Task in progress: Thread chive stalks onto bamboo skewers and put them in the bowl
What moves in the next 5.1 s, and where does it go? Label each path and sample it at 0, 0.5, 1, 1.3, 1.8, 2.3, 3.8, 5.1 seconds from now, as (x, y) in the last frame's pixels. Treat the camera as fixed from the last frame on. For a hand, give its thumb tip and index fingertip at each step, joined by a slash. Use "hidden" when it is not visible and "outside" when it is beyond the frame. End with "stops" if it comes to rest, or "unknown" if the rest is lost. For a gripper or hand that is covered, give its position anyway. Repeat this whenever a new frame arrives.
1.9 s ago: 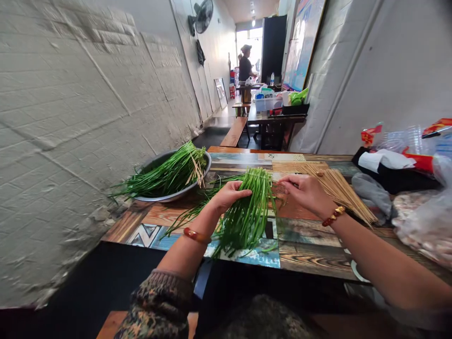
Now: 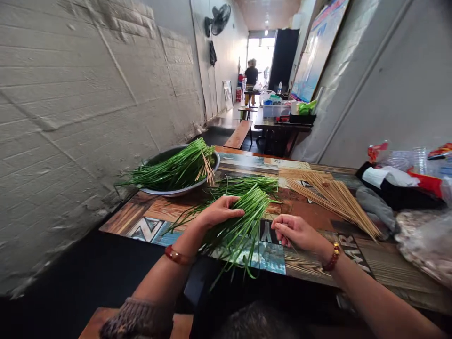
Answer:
bamboo skewer threaded with chives: (244, 218) (273, 229) (269, 223) (272, 221) (278, 220) (277, 217) (280, 213) (281, 216)
left hand: (248, 214)/(249, 211) (273, 211)/(274, 205) (233, 182)/(232, 182) (233, 180)/(233, 177) (273, 190)/(273, 189) (274, 190)/(275, 191) (286, 190)/(286, 194) (279, 198)/(282, 199)
right hand: (273, 225)/(272, 230) (291, 206)/(287, 208) (287, 201)/(284, 203) (288, 199)/(285, 203) (287, 198)/(283, 201) (287, 198)/(283, 200) (290, 198)/(285, 198) (289, 200)/(284, 196)

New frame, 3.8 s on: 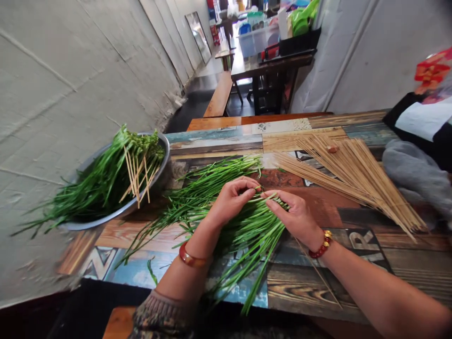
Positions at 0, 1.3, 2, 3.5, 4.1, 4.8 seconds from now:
left hand: (259, 191)/(262, 195) (255, 198)/(259, 199) (237, 201)/(252, 188) (257, 195)/(263, 195) (250, 188)/(253, 193) (254, 194)/(257, 185)

